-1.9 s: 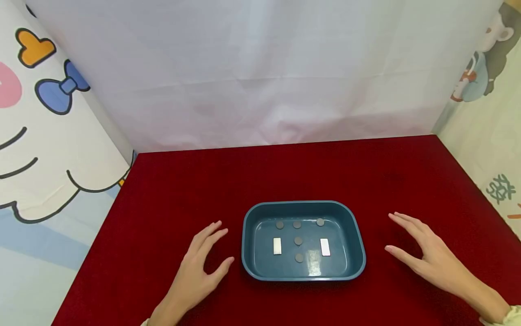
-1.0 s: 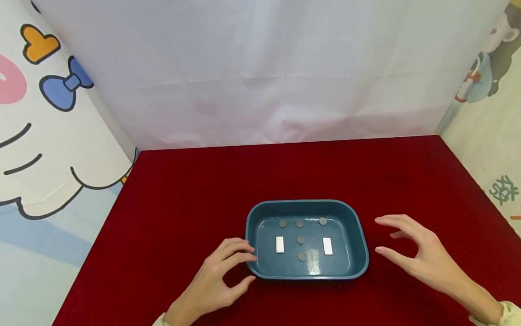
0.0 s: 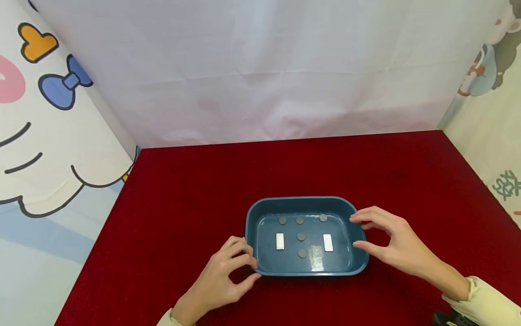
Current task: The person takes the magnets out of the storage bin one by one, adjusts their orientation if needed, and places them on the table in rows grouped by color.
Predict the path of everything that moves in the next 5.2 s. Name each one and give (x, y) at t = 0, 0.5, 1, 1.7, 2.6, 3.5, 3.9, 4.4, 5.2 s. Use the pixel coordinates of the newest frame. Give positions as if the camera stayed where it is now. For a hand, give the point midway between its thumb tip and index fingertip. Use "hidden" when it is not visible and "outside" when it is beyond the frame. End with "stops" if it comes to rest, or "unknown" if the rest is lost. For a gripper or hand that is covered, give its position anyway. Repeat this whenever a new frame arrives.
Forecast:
right hand: (344, 230) (334, 231) (325, 233) (317, 237) (318, 240) (317, 238) (315, 240) (313, 240) (316, 235)

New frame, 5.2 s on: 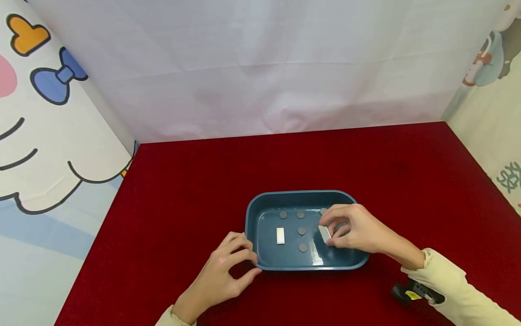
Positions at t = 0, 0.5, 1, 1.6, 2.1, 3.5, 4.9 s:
silver rectangular magnet: (325, 234) (335, 229) (351, 220) (368, 207) (374, 201) (372, 211) (371, 213)
right hand: (316, 231) (328, 225) (345, 219) (361, 205) (366, 200) (363, 207) (367, 209)

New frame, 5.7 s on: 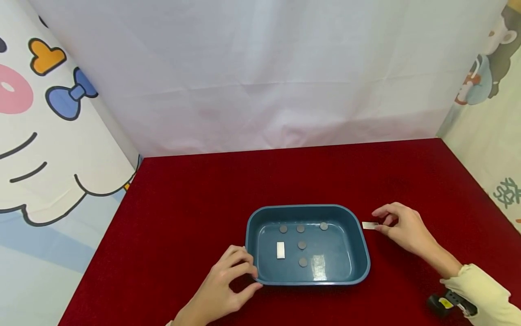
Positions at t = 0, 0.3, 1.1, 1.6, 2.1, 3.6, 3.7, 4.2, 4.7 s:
right hand: (365, 218) (365, 215) (354, 212) (344, 212) (333, 213) (314, 223) (314, 224) (316, 228) (314, 232)

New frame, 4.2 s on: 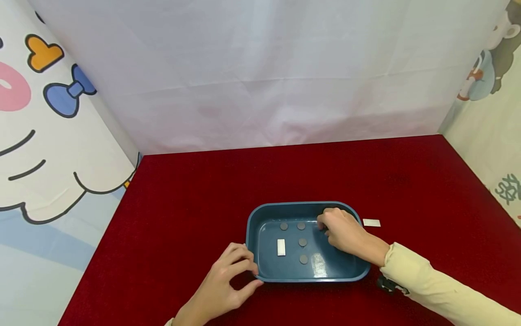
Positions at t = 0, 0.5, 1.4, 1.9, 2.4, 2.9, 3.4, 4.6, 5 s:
dark gray round magnet: (323, 225) (324, 231) (323, 230) (329, 227) (335, 226) (341, 225) (358, 225) (370, 232) (371, 236)
right hand: (317, 226) (314, 229) (314, 229) (321, 226) (326, 225) (330, 225) (346, 222) (358, 230) (359, 233)

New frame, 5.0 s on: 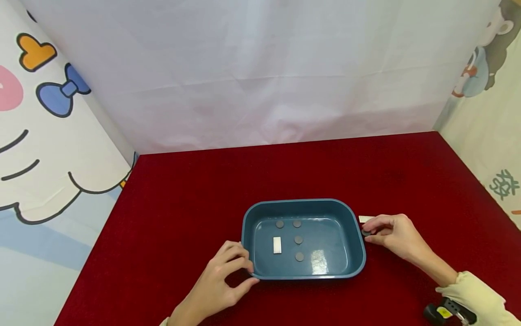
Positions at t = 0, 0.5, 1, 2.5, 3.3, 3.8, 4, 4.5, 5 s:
right hand: (355, 230) (355, 232) (356, 232) (324, 230) (301, 243) (293, 250) stops

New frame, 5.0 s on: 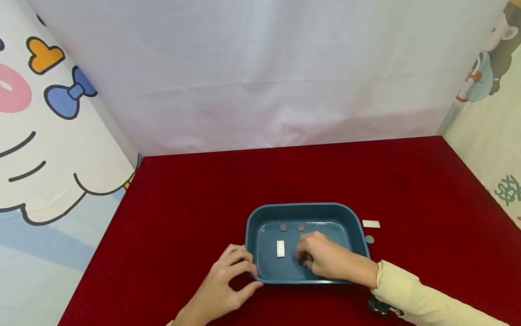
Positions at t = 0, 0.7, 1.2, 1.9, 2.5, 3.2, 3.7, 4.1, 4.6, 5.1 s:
dark gray round magnet: (303, 261) (302, 261) (306, 256) (322, 250) (344, 243) (368, 238) (377, 236) (383, 236) stops
right hand: (297, 256) (295, 257) (300, 252) (315, 247) (336, 241) (359, 235) (368, 234) (373, 234) stops

